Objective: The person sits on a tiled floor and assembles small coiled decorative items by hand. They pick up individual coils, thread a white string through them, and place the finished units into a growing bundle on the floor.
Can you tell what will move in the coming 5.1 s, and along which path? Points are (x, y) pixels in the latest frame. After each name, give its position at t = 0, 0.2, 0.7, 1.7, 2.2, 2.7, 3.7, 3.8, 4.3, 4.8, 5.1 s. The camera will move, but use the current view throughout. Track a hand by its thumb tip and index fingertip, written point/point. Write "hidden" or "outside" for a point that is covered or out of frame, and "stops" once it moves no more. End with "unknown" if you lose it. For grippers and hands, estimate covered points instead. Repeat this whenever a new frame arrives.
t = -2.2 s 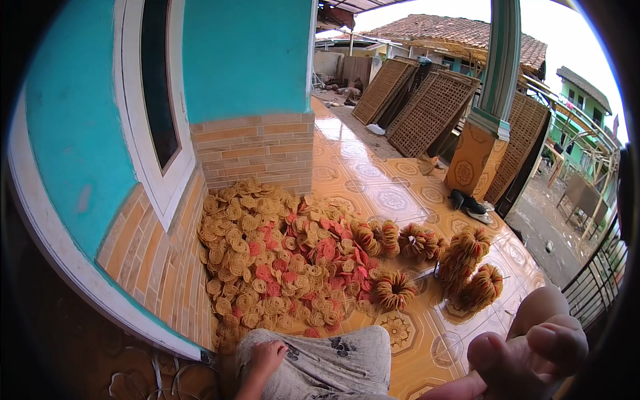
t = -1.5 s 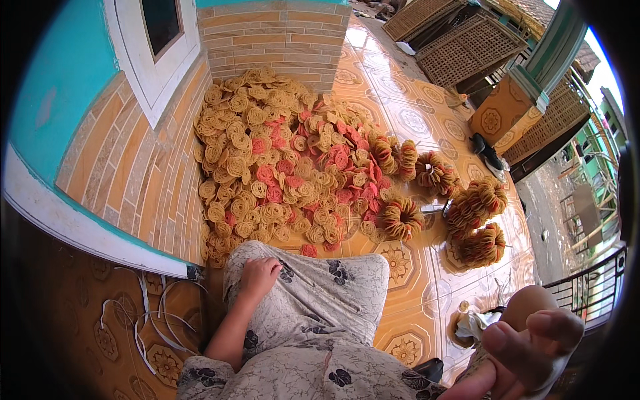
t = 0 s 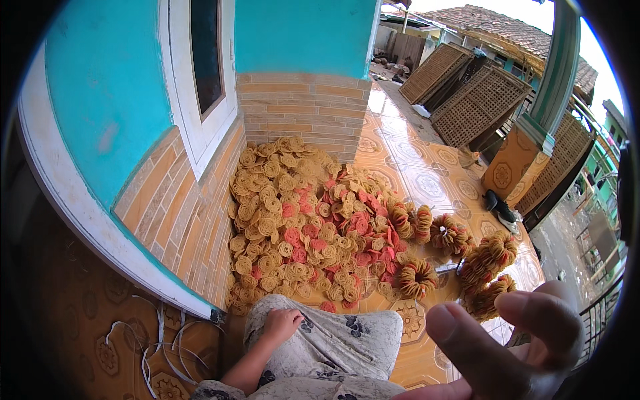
ring bundle of tan and red coils: (416, 278) (416, 278) (416, 278) (416, 278) (416, 278) (443, 255) (462, 209) (481, 200) (467, 235) stops
ring bundle of tan and red coils: (411, 222) (411, 222) (411, 222) (411, 222) (411, 222) (411, 222) (411, 222) (411, 222) (403, 218) (492, 200) (498, 232)
right hand: outside outside outside (435, 366)/(384, 366) (414, 258)/(424, 251) (447, 244)/(453, 242) (467, 203)/(480, 198) (473, 203)/(487, 192) (394, 218)/(407, 217) (493, 203)/(498, 202) (474, 245)/(482, 233)

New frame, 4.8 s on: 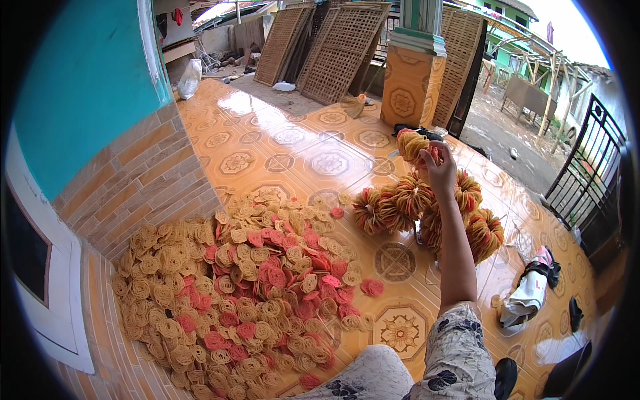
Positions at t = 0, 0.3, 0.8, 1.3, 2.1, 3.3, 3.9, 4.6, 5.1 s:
ring bundle of tan and red coils: (417, 148) (443, 175) (437, 176) stops
white plastic string: hidden hidden hidden hidden hidden outside hidden (234, 380) (234, 365)
thin wooden threading needle: hidden hidden hidden hidden hidden hidden (328, 320) (314, 314) (300, 313)
right hand: (423, 153)/(428, 147) (423, 210)/(424, 190) (347, 369)/(353, 363) (333, 328)/(339, 323) (343, 300)/(340, 296) (333, 309)/(335, 308) (331, 319)/(333, 321) (309, 315)/(308, 318) (297, 315)/(293, 313)

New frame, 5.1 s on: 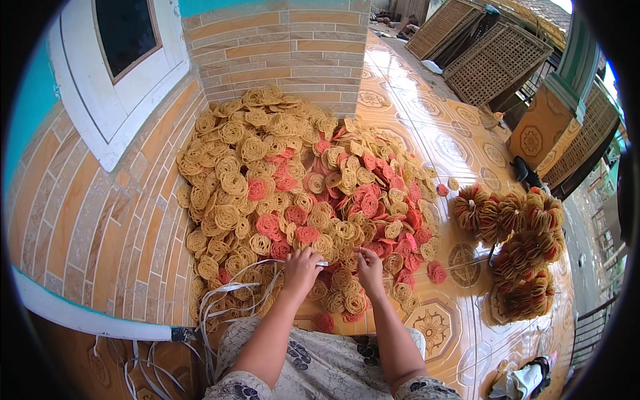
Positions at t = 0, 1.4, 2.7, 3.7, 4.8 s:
thin wooden threading needle: (361, 254) (343, 256) (330, 263) (338, 268) (352, 258)
left hand: (320, 268)/(320, 260) (325, 260)/(324, 259) (328, 263)/(327, 259) (336, 268)/(330, 261) (339, 271)/(343, 275)
right hand: (358, 254)/(355, 250) (343, 261)/(336, 257) (333, 267)/(333, 267) (342, 274)/(339, 270) (370, 259)/(377, 249)

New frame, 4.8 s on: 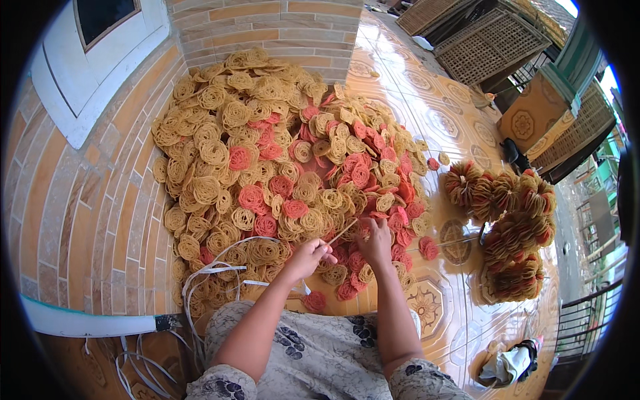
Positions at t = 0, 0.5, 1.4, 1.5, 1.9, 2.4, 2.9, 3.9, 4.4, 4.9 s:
thin wooden threading needle: (342, 232) (347, 238) (358, 248) (358, 247) (353, 251) (355, 240) (353, 238) (346, 236) (347, 233) (355, 241)
tan coil: (363, 232) (359, 220) (341, 260) (339, 260) (338, 256) (337, 253) (337, 249) (331, 248) (330, 246) (337, 256)
tan coil: hidden hidden (372, 242) (367, 238) (346, 250) (343, 248) (342, 245) (334, 246) (333, 245) (339, 255)
tan coil: hidden hidden hidden hidden hidden (367, 242) (366, 226) (337, 244) (336, 243) (341, 254)
tan coil: hidden hidden hidden hidden hidden hidden hidden (360, 224) (339, 242) (344, 252)
left hand: (329, 246)/(333, 251) (333, 251)/(335, 254) (338, 262)/(340, 259) (337, 262)/(339, 259) (335, 259)/(335, 258) (334, 257)/(335, 258) (336, 252)/(337, 255) (331, 252)/(330, 249) (329, 251)/(331, 245) (336, 261)/(335, 257)
right hand: (359, 233)/(367, 223) (366, 223)/(370, 222) (380, 246)/(383, 236) (378, 237)/(381, 232) (368, 241)/(371, 235) (372, 249)/(375, 231) (377, 223)/(379, 225) (369, 227)/(369, 226) (370, 231)/(374, 227) (365, 269)/(370, 252)

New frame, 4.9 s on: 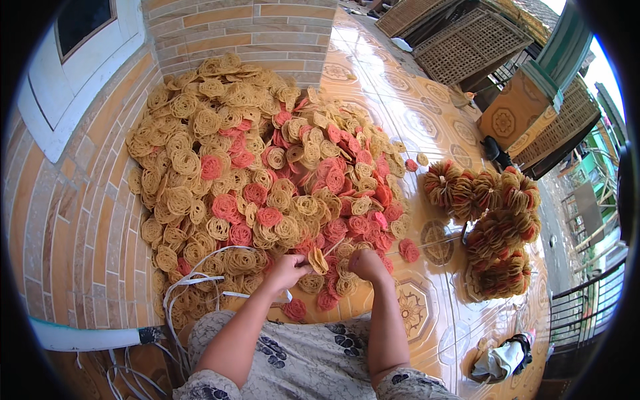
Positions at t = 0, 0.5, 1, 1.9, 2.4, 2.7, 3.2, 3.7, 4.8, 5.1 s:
thin wooden threading needle: (333, 247) (333, 244) (334, 246) (333, 248) (337, 246) (337, 253) (342, 257) (342, 246) (344, 252) (347, 253)
tan coil: (346, 267) (348, 259) (346, 235) (324, 256) (324, 255) (326, 259) (329, 257) stops
tan coil: hidden hidden hidden (347, 236) (328, 253) (328, 257) (331, 254) stops
tan coil: hidden hidden hidden hidden (360, 252) (355, 249) (338, 254) stops
tan coil: hidden hidden hidden hidden hidden hidden hidden (364, 250) (353, 247) (342, 250)
right hand: (345, 274)/(350, 256) (354, 251)/(359, 243) (355, 230)/(350, 229) (354, 233)/(343, 234) (358, 240)/(368, 238) (355, 248)/(366, 245) (345, 260)/(351, 252) (369, 249)/(372, 244) (363, 248)/(367, 250) (355, 249)/(358, 250)

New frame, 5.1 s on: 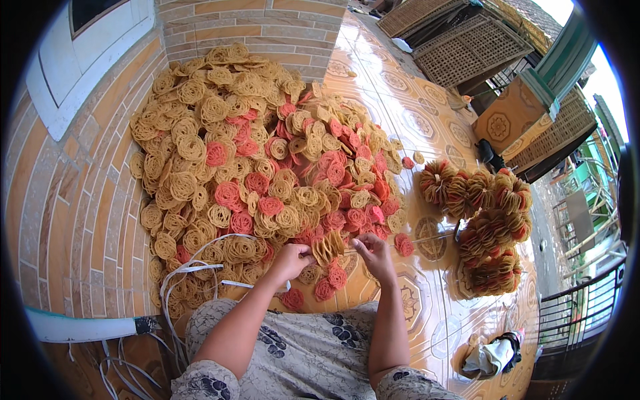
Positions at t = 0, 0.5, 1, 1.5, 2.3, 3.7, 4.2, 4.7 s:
thin wooden threading needle: (345, 245) (339, 236) (330, 242) (334, 250) (321, 242) (321, 235) (322, 246) (325, 243)
tan coil: (317, 253) (322, 239) (315, 257) hidden hidden hidden hidden hidden
tan coil: (321, 251) (326, 239) (317, 255) hidden hidden hidden hidden hidden
tan coil: (341, 241) (343, 235) (329, 247) hidden hidden hidden hidden hidden
red coil: hidden hidden hidden (322, 243) (328, 249) (308, 247) (309, 246) (316, 249)
red coil: hidden hidden hidden hidden hidden (332, 225) (316, 237) (321, 245)
left hand: (316, 259)/(313, 253) (319, 242)/(311, 251) (322, 241)/(309, 224) (328, 262)/(326, 251) (311, 252)/(311, 261) (307, 251)/(310, 253) (309, 252)/(314, 259) (315, 256)/(321, 259)
right hand: (353, 240)/(356, 241) (347, 233)/(346, 237) (331, 245)/(334, 247) (340, 233)/(341, 241) (336, 249)/(343, 242) (340, 225)/(340, 225) (338, 241)/(334, 237) (387, 260)/(392, 261)

